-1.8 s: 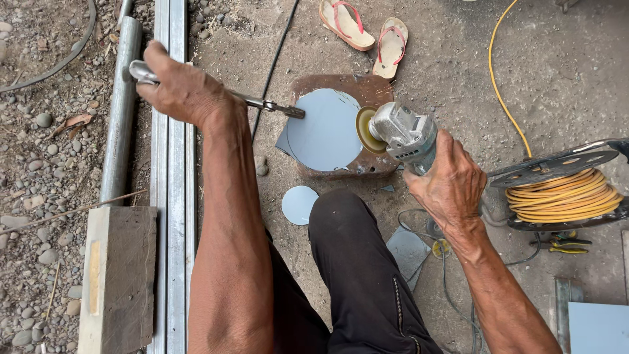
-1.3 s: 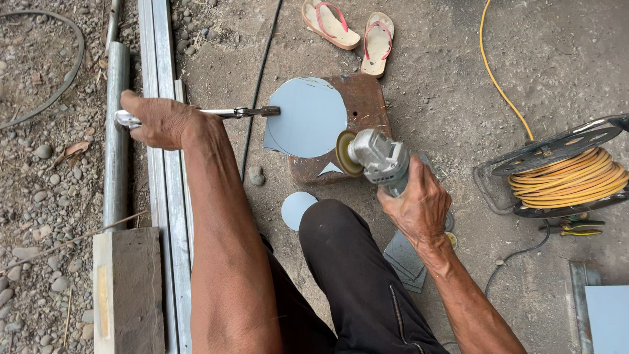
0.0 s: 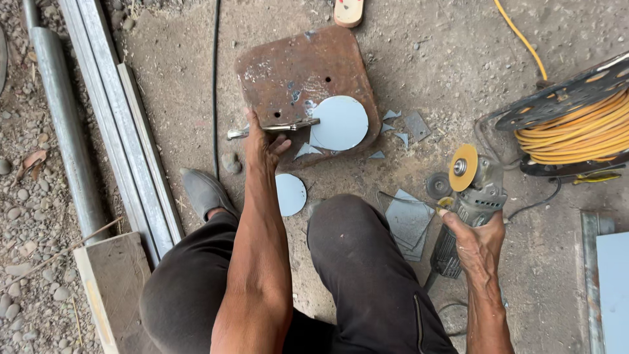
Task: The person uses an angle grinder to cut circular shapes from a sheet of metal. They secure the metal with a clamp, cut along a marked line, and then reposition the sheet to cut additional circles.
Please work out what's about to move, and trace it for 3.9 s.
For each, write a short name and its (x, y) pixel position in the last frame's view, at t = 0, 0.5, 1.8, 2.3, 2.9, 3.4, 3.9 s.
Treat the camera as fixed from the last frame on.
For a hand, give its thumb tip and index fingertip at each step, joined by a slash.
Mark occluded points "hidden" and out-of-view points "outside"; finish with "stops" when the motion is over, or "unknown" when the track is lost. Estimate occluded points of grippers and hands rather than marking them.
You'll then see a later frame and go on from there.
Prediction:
angle grinder with yellow disc: (472, 208) (512, 215) (595, 253) (528, 269) (451, 247) (459, 232) (457, 241)
silver locking pliers: (275, 128) (286, 135) stops
left hand: (244, 108)/(264, 122) (299, 80)/(295, 80) (509, 319)/(476, 256) (476, 309)/(451, 260) (196, 188)/(193, 181) (203, 206)/(180, 190) (235, 148)/(208, 134)
right hand: (445, 214)/(471, 190) (490, 217)/(490, 206) (584, 265)/(553, 222) (491, 274)/(507, 241) (431, 252)/(440, 240) (443, 232)/(460, 230) (445, 234)/(456, 235)

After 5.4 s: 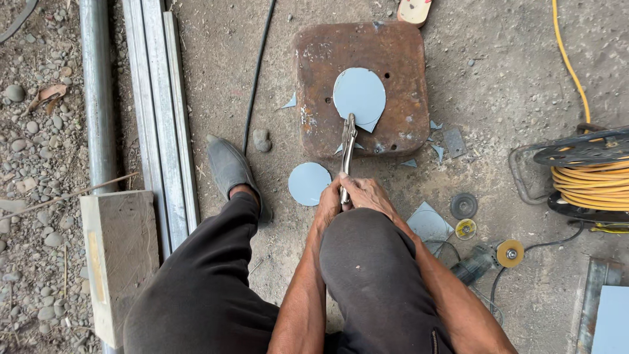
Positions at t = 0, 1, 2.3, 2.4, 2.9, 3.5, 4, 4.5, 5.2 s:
silver locking pliers: (348, 157) (352, 171) (456, 163) (453, 161) (443, 158) (465, 134) (408, 204) (392, 193) (383, 181)
partly rounded blue-grey metal sheet: (359, 97) (353, 106) (318, 114) (308, 124) (320, 137) (352, 139) (367, 141) stops
left hand: (344, 173)/(355, 189) (325, 181)/(332, 203) (297, 99)/(293, 105) (278, 110)/(277, 128) (291, 154)/(293, 156) (337, 168)/(335, 169) (360, 176)/(361, 177) (365, 177)/(367, 178) (365, 177)/(369, 182)
right hand: (345, 175)/(346, 198) (358, 177)/(333, 183) (453, 183)/(431, 185) (451, 181)/(430, 183) (441, 183)/(415, 167) (481, 165)/(451, 136) (399, 223)/(403, 221) (385, 208)/(390, 211) (378, 203)/(378, 201)

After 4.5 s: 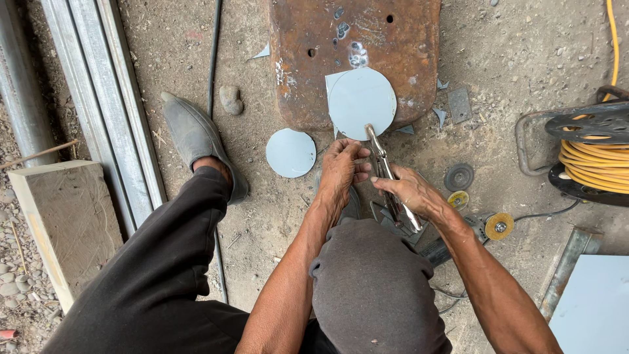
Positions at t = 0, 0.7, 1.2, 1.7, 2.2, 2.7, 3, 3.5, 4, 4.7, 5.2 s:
angle grinder with yellow disc: (477, 234) (477, 234) (477, 234) (477, 234) (477, 234) (477, 234) (477, 234) (477, 234) (477, 234) (483, 243) outside
silver locking pliers: (386, 175) (376, 162) (375, 160) (414, 168) (448, 217) (392, 139) (349, 108) (306, 76) (302, 83) (324, 85) (324, 85)
partly rounded blue-grey metal sheet: (362, 103) (362, 103) (361, 103) (438, 90) (491, 163) (427, 72) (399, 51) (374, 65) (364, 71) (409, 76) (409, 76)
small triangular metal offcut: (336, 132) (336, 132) (338, 133) (333, 117) (399, 154) (434, 120) stops
left hand: (354, 144)/(357, 145) (354, 144)/(359, 148) (333, 138)/(335, 136) (333, 131)/(332, 134) (381, 169)/(367, 151) (400, 160)/(380, 137) (345, 128)/(344, 110) (278, 81)/(286, 72) (281, 91)/(284, 75) (316, 92)/(301, 56) (535, 351)/(513, 250)
right hand: (375, 180)/(380, 181) (368, 174)/(368, 170) (366, 173)/(373, 177) (390, 175)/(393, 182) (427, 220)/(423, 225) (379, 154)/(377, 158) (338, 165)/(338, 147) (427, 249)/(443, 247) (405, 250)/(434, 265) (430, 228)/(446, 244) (537, 280)/(530, 224)

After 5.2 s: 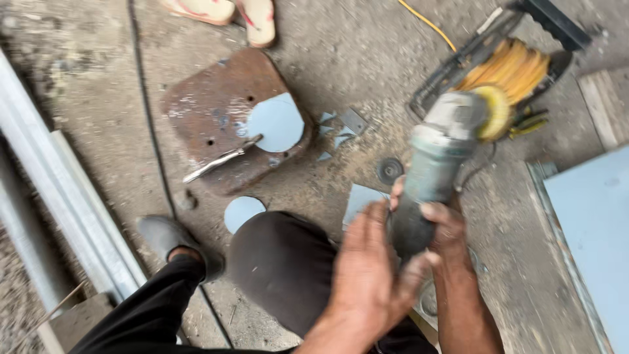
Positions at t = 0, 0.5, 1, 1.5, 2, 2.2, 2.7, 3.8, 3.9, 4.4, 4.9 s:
angle grinder with yellow disc: (439, 162) (522, 341) (525, 330) outside outside (503, 321) (391, 151) (294, 119) stops
silver locking pliers: (222, 159) (222, 159) (222, 159) (222, 159) (222, 159) (222, 159) (245, 158) (299, 240) (301, 241) stops
partly rounded blue-grey metal sheet: (275, 123) (275, 123) (275, 123) (275, 123) (275, 123) (275, 123) (292, 130) (325, 196) stops
left hand: (429, 264)/(373, 196) (489, 274)/(461, 222) (471, 277)/(445, 224) (479, 327)/(482, 274) (482, 289)/(498, 247) (455, 254)/(465, 204) (240, 166)/(232, 156) (294, 248)/(290, 249) (294, 250)/(289, 252) stops
right hand: (428, 211)/(412, 174) (548, 219)/(506, 185) (514, 249)/(519, 188) (578, 311)/(568, 228) (602, 276)/(574, 222) (599, 246)/(571, 202) (452, 187)/(455, 168) (369, 195)/(379, 179) (369, 193)/(379, 175) stops

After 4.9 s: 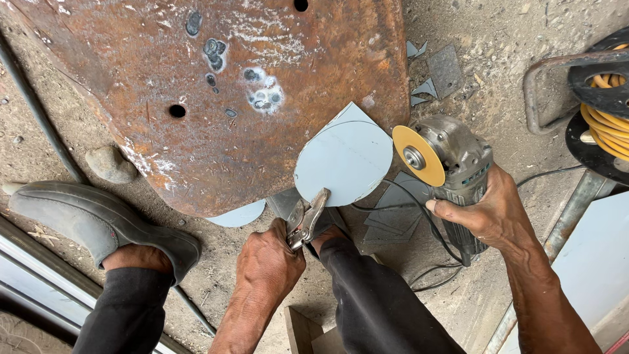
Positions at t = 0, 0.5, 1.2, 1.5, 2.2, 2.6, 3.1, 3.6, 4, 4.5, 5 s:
left hand: (294, 244)/(284, 240) (294, 246)/(284, 242) (295, 246)/(284, 243) stops

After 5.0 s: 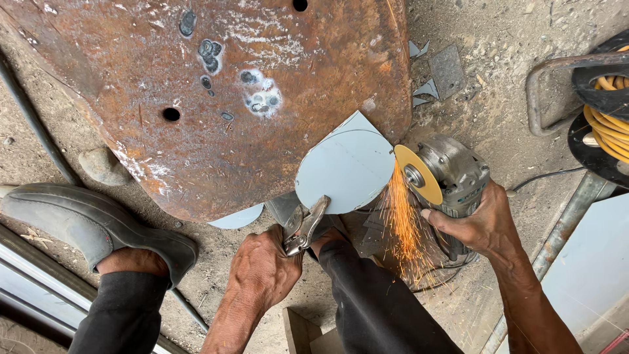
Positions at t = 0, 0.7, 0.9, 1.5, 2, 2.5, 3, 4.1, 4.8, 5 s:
angle grinder with yellow disc: (453, 193) (452, 195) (454, 194) (457, 193) (461, 192) (460, 190) (460, 189) (449, 209) (447, 187) (446, 187)
silver locking pliers: (302, 231) (302, 231) (302, 231) (303, 231) (303, 231) (303, 232) (303, 231) (262, 224) (257, 230) (257, 230)
left hand: (293, 245)/(283, 250) (294, 246)/(281, 248) (292, 247)/(281, 248) (290, 246)/(281, 247) (291, 248)/(279, 246) (289, 246)/(277, 246) (290, 247)/(278, 246) (261, 236)/(248, 225) (252, 234)/(231, 227) (252, 234)/(231, 230)
right hand: (431, 215)/(441, 180) (431, 218)/(443, 180) (434, 217)/(448, 180) (435, 216)/(448, 183) (438, 216)/(449, 180) (437, 214)/(448, 179) (438, 214)/(454, 177) (428, 228)/(433, 203) (430, 216)/(436, 176) (428, 217)/(432, 184)

